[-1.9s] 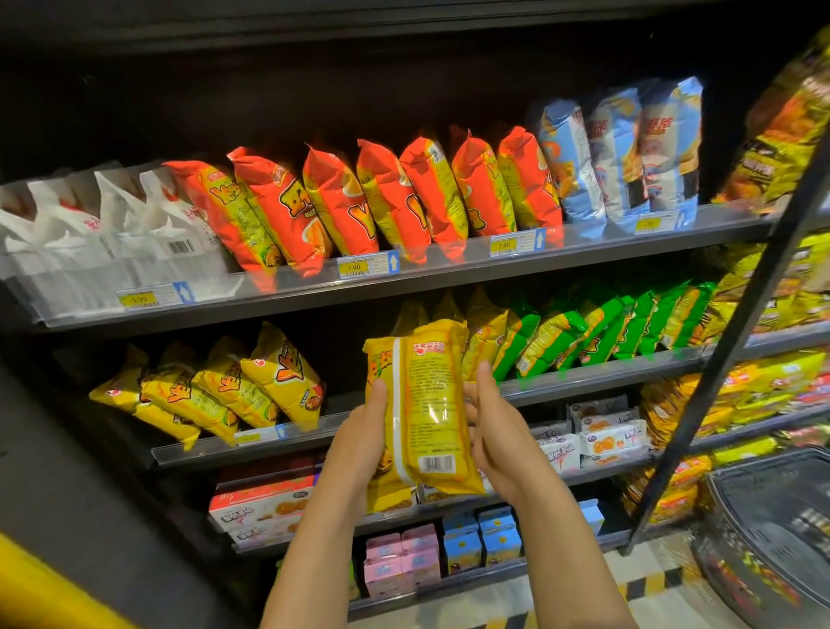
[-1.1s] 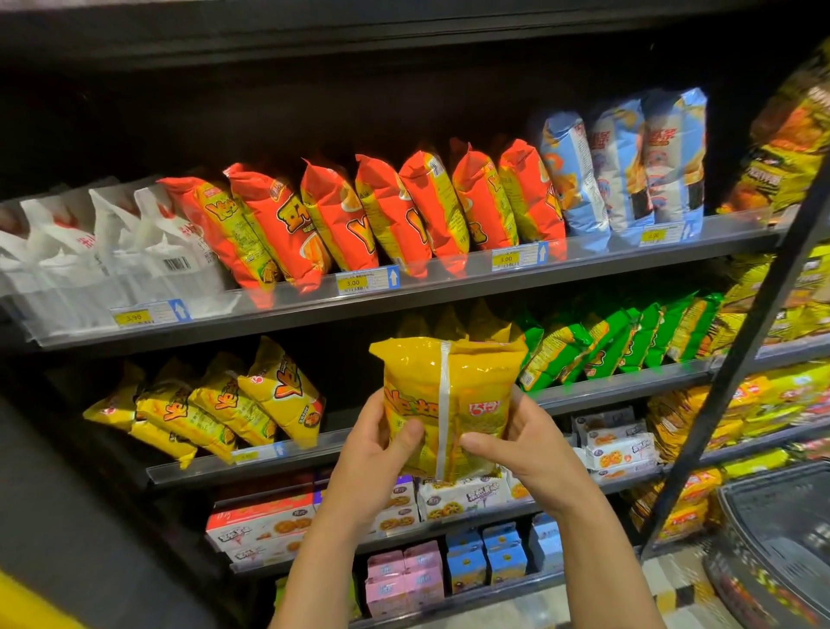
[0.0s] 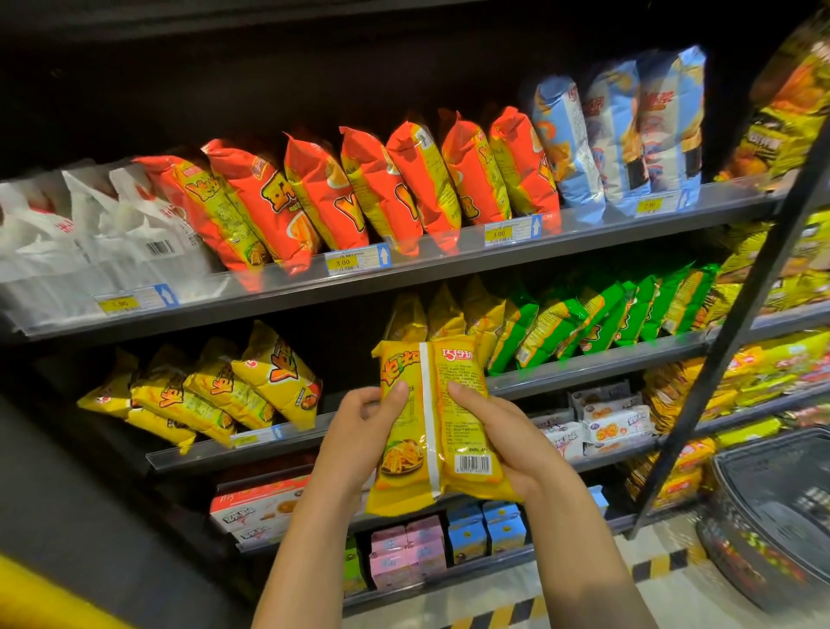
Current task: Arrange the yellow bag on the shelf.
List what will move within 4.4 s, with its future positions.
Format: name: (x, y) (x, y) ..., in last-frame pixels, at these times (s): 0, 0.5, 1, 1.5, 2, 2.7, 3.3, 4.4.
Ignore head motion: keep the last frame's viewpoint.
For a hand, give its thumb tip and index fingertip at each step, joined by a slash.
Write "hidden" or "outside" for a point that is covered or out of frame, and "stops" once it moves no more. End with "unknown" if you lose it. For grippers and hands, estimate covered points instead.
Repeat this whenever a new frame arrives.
yellow potato snack bag: (434, 425) (405, 392) (407, 394) (414, 392) (360, 380) (317, 352) (313, 360) (319, 364)
yellow potato snack bag: (406, 320) (406, 320) (406, 320) (406, 320) (406, 320) (406, 320) (353, 322) (404, 370)
left hand: (408, 372)/(399, 385) (435, 378)/(405, 359) (396, 388)/(404, 376) (397, 400)/(400, 387) (362, 388)/(347, 369) (335, 352)/(307, 360) (334, 360)/(290, 379) (392, 368)/(361, 357)
right hand: (444, 391)/(432, 395) (447, 354)/(428, 344) (447, 376)/(428, 371) (432, 379)/(428, 364) (398, 366)/(415, 352) (395, 327)/(422, 329) (401, 333)/(418, 338) (447, 356)/(447, 352)

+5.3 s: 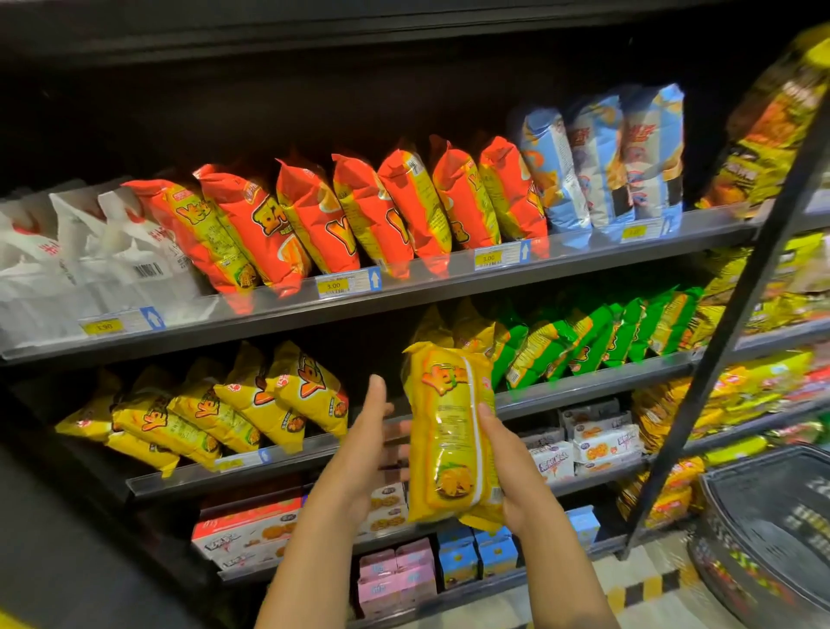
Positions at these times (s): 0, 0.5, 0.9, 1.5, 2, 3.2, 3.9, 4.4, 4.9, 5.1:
yellow potato snack bag: (451, 434) (440, 425) (418, 417) (437, 414) (433, 427) (405, 411) (414, 416) (378, 402) (343, 367) (345, 362)
left hand: (378, 375)/(405, 402) (408, 368)/(439, 394) (375, 383)/(413, 395) (420, 456)/(408, 407) (407, 412)/(406, 399) (431, 400)/(403, 372) (404, 417)/(393, 395) (382, 414)/(370, 396) (367, 370)/(330, 375) (368, 357)/(331, 373)
right hand: (477, 405)/(456, 409) (458, 385)/(445, 388) (505, 364)/(460, 383) (459, 456)/(458, 406) (457, 424)/(443, 416) (447, 392)/(433, 373) (429, 415)/(432, 397) (397, 400)/(415, 380) (425, 344)/(466, 338) (431, 339)/(462, 340)

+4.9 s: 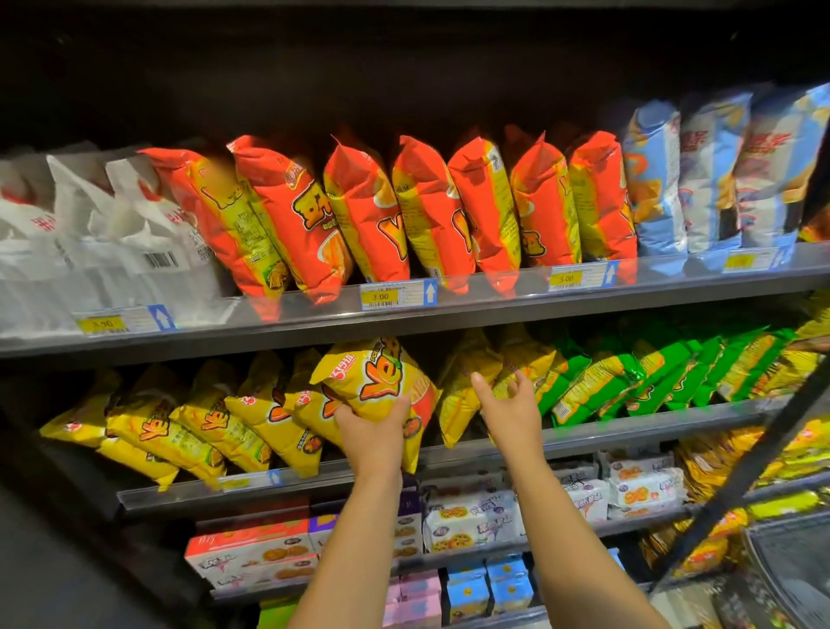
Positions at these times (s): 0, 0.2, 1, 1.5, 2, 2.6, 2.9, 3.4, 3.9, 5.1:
yellow potato snack bag: (464, 385) (464, 385) (461, 381) (471, 382) (535, 421) (608, 511) (598, 530) (647, 490) (705, 474) (705, 440)
left hand: (406, 395)/(361, 395) (406, 378)/(360, 392) (407, 388)/(359, 406) (411, 404)/(363, 416) (477, 416)/(425, 411) (588, 491)/(566, 479) (587, 504)/(555, 495) (515, 439)/(548, 457) (705, 403)/(708, 434) (706, 513)/(671, 423)
right hand: (476, 370)/(519, 365) (480, 363)/(512, 365) (494, 366)/(496, 386) (505, 362)/(505, 386) (586, 399)/(578, 406) (684, 429)/(630, 444) (624, 487)/(593, 469) (712, 457)/(620, 466) (753, 406)/(656, 418) (739, 498)/(740, 429)

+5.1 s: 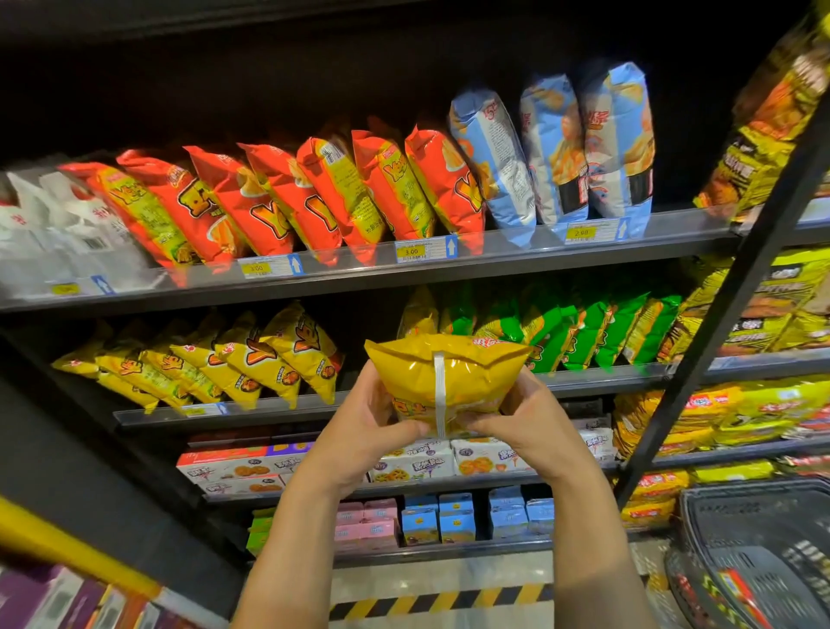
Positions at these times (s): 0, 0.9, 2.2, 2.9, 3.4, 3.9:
yellow potato snack bag: (445, 380) (413, 423) (378, 383) (337, 347) (343, 327) (342, 334)
yellow potato snack bag: (418, 314) (418, 314) (418, 314) (418, 314) (402, 340) (402, 339)
left hand: (427, 431)/(417, 366) (394, 375)/(412, 391) (373, 384)/(382, 375) (350, 359)/(329, 348) (359, 329)/(331, 333) (366, 345)/(330, 349)
right hand: (461, 423)/(469, 373) (436, 369)/(423, 382) (406, 382)/(407, 376) (401, 329)/(440, 323) (417, 320)/(436, 326) (420, 322)/(432, 331)

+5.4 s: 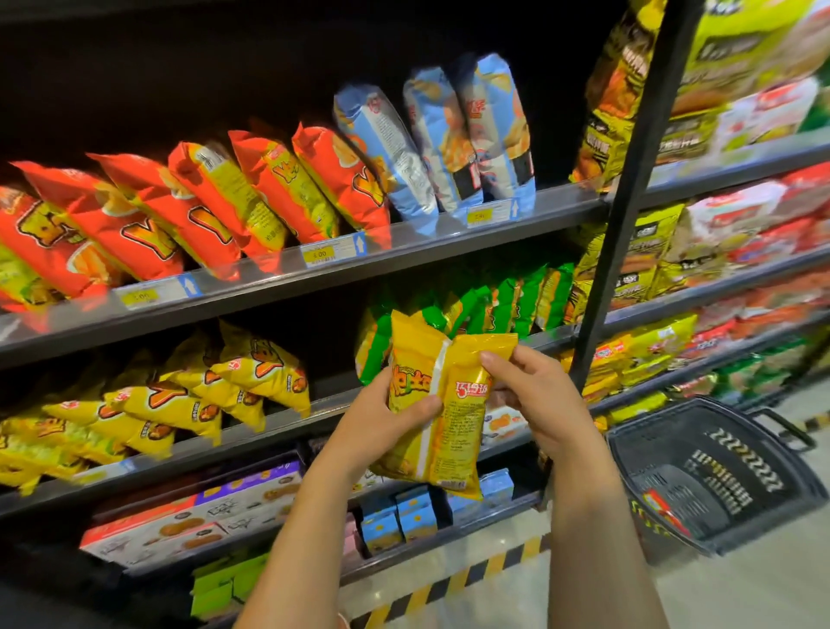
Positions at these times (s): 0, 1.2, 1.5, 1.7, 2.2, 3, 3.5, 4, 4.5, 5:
yellow potato snack bag: (438, 402) (590, 411) (546, 383) (526, 376) (588, 350) (559, 398) (535, 394) (485, 381) (484, 390) (411, 372)
left hand: (444, 395)/(430, 371) (483, 336)/(516, 367) (448, 341)/(497, 368) (437, 340)/(482, 358) (511, 371)/(489, 334) (482, 346)/(502, 365) (466, 358)/(433, 337) (500, 367)/(441, 354) (445, 382)/(463, 379) (406, 405)/(401, 385)
right hand: (485, 355)/(473, 355) (536, 372)/(509, 375) (621, 341)/(540, 352) (613, 337)/(533, 354) (518, 413)/(532, 350) (527, 359)/(507, 388) (507, 372)/(505, 359) (519, 365)/(499, 353) (498, 385)/(474, 375) (431, 391)/(433, 364)

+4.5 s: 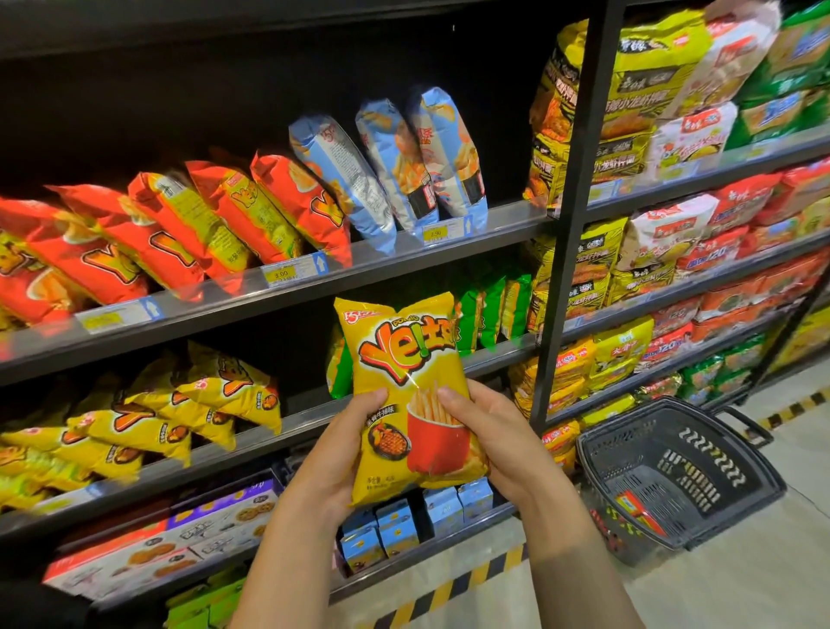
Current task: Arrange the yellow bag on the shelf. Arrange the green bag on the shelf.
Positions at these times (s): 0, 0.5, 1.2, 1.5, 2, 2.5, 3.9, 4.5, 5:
yellow potato snack bag: (409, 396) (358, 384) (265, 363) (268, 351) (271, 360) (270, 365) (274, 375) stops
green snack bag: (340, 363) (340, 363) (340, 363) (340, 363) (335, 353) (344, 347) (405, 410) (455, 394) (398, 398)
left hand: (392, 391)/(414, 388) (360, 416)/(358, 397) (294, 370)/(250, 380) (297, 353)/(257, 367) (301, 366)/(264, 383) (300, 372)/(266, 390) (394, 398)/(386, 395) (337, 358)/(379, 377) (363, 364)/(405, 385)
right hand: (441, 392)/(424, 384) (384, 401)/(389, 375) (330, 348)/(368, 332) (330, 333)/(371, 325) (345, 338)/(358, 343) (355, 322)/(381, 316) (406, 383)/(409, 385) (480, 372)/(443, 387) (490, 343)/(436, 369)

